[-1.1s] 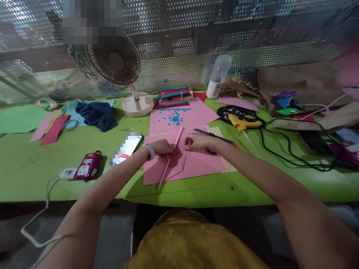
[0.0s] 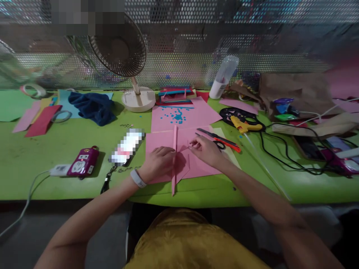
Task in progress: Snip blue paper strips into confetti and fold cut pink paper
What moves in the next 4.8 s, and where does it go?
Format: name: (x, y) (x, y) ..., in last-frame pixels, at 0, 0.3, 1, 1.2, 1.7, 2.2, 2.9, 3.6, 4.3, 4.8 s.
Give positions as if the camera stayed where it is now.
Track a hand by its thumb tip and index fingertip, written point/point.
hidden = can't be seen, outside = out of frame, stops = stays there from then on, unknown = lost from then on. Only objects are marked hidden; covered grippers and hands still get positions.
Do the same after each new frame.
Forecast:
pink folded paper craft with long spine: (174, 160) (175, 160) (177, 158) (178, 157) (178, 156) stops
small pink paper strip: (191, 146) (186, 158) (186, 152) (184, 153) (183, 153) (184, 149) (183, 151) (183, 152) stops
left hand: (175, 164)/(178, 156) (177, 169)/(179, 160) (181, 167)/(179, 161) (181, 169)/(176, 165) (181, 167)/(177, 164) (181, 166)/(180, 159) (182, 167)/(182, 156) (182, 168)/(180, 159) (182, 169)/(180, 158) (185, 168)/(185, 151)
right hand: (188, 148)/(189, 146) (185, 159)/(190, 154) (186, 153)/(184, 151) (190, 156)/(184, 155) (191, 159)/(184, 157) (189, 151)/(185, 149) (190, 159)/(183, 159) (191, 156)/(186, 156) stops

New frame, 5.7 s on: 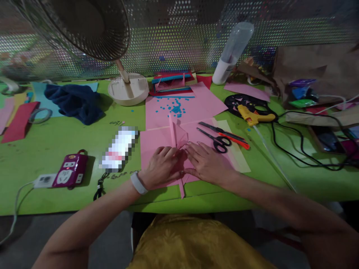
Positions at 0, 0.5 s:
small pink paper strip: (185, 148) (192, 158)
right hand: (184, 171)/(185, 152) (197, 161)/(198, 155)

